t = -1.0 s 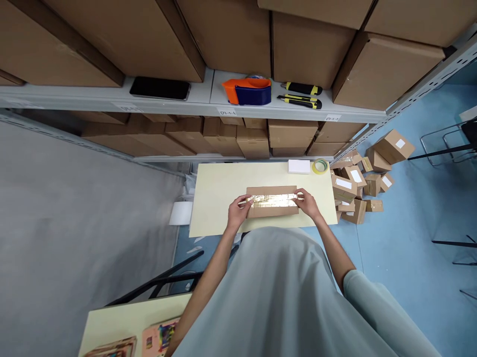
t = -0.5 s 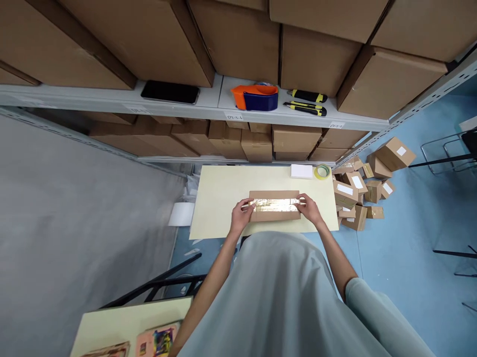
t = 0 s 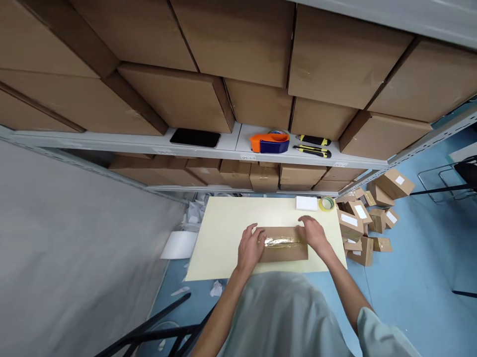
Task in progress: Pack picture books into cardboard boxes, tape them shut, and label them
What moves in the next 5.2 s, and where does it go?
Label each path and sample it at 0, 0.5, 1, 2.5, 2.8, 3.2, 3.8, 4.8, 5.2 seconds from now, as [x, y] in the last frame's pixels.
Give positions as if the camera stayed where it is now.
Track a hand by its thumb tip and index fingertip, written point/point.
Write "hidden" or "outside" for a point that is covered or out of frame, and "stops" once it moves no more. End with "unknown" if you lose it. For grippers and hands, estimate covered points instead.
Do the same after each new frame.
orange and blue tape dispenser: [270, 142] [267, 144] [268, 154] [302, 247] [303, 250] [303, 255] [301, 259] [286, 270] [289, 257]
left hand: [262, 233]/[265, 230] [263, 171]/[263, 160] [262, 180]/[252, 164] [276, 256]/[278, 255] [278, 260]/[279, 260] [274, 264]/[276, 264] [269, 270]/[270, 271] [255, 267]/[252, 274] [242, 254]/[239, 262]
right hand: [300, 225]/[298, 222] [267, 148]/[272, 137] [267, 164]/[273, 154] [299, 262]/[299, 247] [300, 264]/[303, 250] [301, 269]/[303, 254] [298, 278]/[306, 266] [285, 282]/[294, 267] [285, 265]/[297, 260]

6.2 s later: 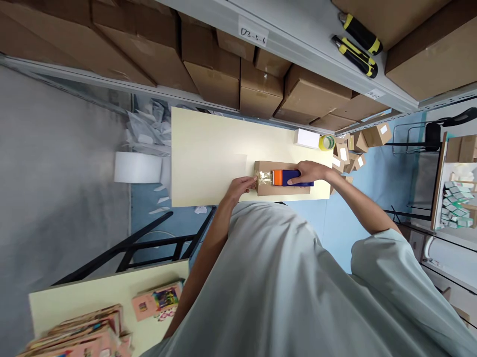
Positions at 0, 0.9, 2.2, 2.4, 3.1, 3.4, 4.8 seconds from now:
brown cardboard box: [282, 178] [295, 181] [298, 176] [300, 176] [301, 175] [293, 177] [309, 180]
orange and blue tape dispenser: [290, 178] [294, 179] [341, 177] [338, 177] [341, 177] [337, 181] [333, 166]
left hand: [259, 177]/[256, 183] [288, 196]/[270, 166] [287, 190]/[277, 162] [288, 191]/[279, 161] [285, 191]/[290, 163] [277, 191]/[283, 163] [307, 184]/[299, 150]
right hand: [285, 187]/[297, 182] [290, 190]/[302, 184] [343, 186]/[344, 185] [338, 185]/[341, 183] [341, 185]/[343, 183] [341, 188]/[341, 186] [335, 173]/[341, 170]

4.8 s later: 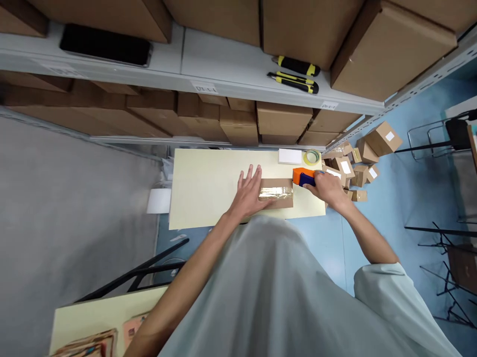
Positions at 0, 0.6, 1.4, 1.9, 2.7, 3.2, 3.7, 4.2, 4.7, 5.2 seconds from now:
brown cardboard box: [271, 193] [256, 195] [256, 195] [265, 190] [270, 192] [269, 193] [265, 194] [230, 202] [225, 204] [224, 206]
orange and blue tape dispenser: [306, 178] [234, 82] [231, 64] [236, 67] stops
left hand: [276, 199]/[262, 166] [217, 93]/[204, 64] [213, 104]/[203, 80] [263, 198]/[261, 198] [275, 210]/[276, 193] [275, 208]/[279, 194] [253, 192]/[239, 178] [211, 198]/[203, 184] [231, 200]/[199, 191] [200, 202]/[198, 191]
right hand: [304, 184]/[315, 180] [233, 99]/[248, 83] [227, 76]/[238, 50] [272, 195]/[277, 180] [286, 191]/[291, 183] [281, 190]/[294, 179] [276, 191]/[294, 180] [259, 195]/[271, 182] [243, 197]/[264, 184] [259, 197]/[269, 185]

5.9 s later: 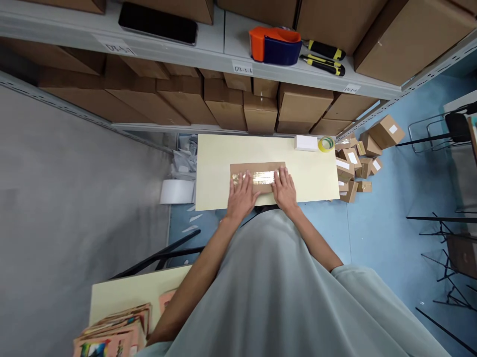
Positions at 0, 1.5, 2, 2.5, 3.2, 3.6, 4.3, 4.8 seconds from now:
brown cardboard box: [259, 178] [264, 181] [272, 182] [272, 181] [276, 168] [276, 170] [281, 165] [281, 165]
left hand: [260, 191]/[254, 173] [244, 186]/[238, 178] [251, 170]/[251, 169] [253, 186]/[249, 180] [260, 175]/[257, 170] [265, 168]/[251, 162] [304, 148]/[306, 146] [304, 147]/[303, 147]
right hand: [272, 183]/[273, 169] [282, 180]/[293, 168] [290, 167]/[290, 171] [293, 183]/[296, 177] [297, 171]/[297, 164] [303, 167]/[299, 165] [314, 149]/[309, 150] [312, 147]/[307, 149]

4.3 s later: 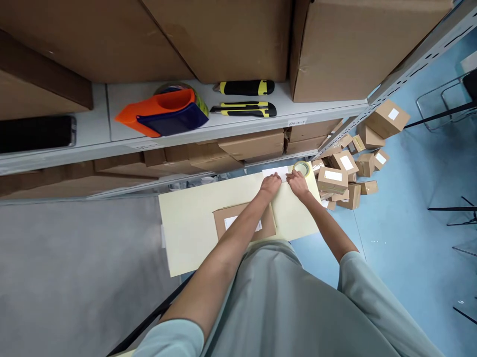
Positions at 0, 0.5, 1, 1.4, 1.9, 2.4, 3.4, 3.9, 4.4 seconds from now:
white adhesive label: hidden hidden [274, 176] [272, 173] [252, 177] [251, 178] [238, 177] [236, 230] [251, 247]
left hand: [277, 183]/[280, 178] [277, 183]/[278, 179] [281, 184]/[281, 177] [269, 177]/[269, 176] [245, 184]/[243, 188] [245, 184]/[243, 189] [228, 184]/[229, 186] [220, 241]/[224, 236] [225, 261]/[230, 250]
right hand: [290, 181]/[285, 182] [286, 180]/[283, 182] [284, 177]/[281, 177] [278, 172]/[277, 168] [268, 183]/[269, 180] [268, 183]/[269, 180] [268, 183]/[270, 180] [264, 190]/[264, 189] [256, 247]/[266, 245]

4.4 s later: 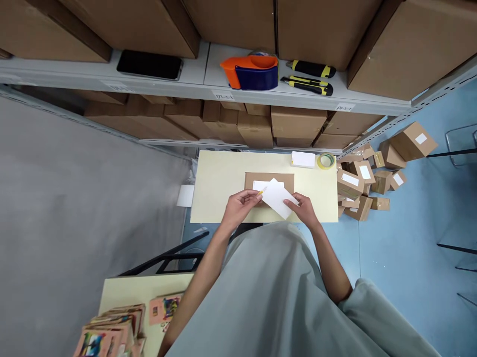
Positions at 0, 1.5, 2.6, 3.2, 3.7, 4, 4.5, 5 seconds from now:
white adhesive label: [279, 198] [282, 220] [272, 222] [280, 213] [288, 202] [284, 198] [284, 202] [256, 205]
white label backing paper: hidden hidden hidden [271, 204] [263, 200] [244, 199] [169, 185] [149, 138]
left hand: [263, 196]/[261, 196] [258, 219]/[256, 221] [270, 225]/[269, 226] [268, 215]/[266, 214] [250, 205]/[249, 207] [224, 204]/[221, 205] [180, 193]/[177, 194] [183, 172]/[161, 160]
right hand: [284, 200]/[289, 205] [289, 224]/[296, 227] [271, 228]/[273, 230] [291, 215]/[290, 218] [303, 209]/[303, 211] [307, 206]/[307, 207] [288, 205]/[288, 207] [263, 209]/[264, 210]

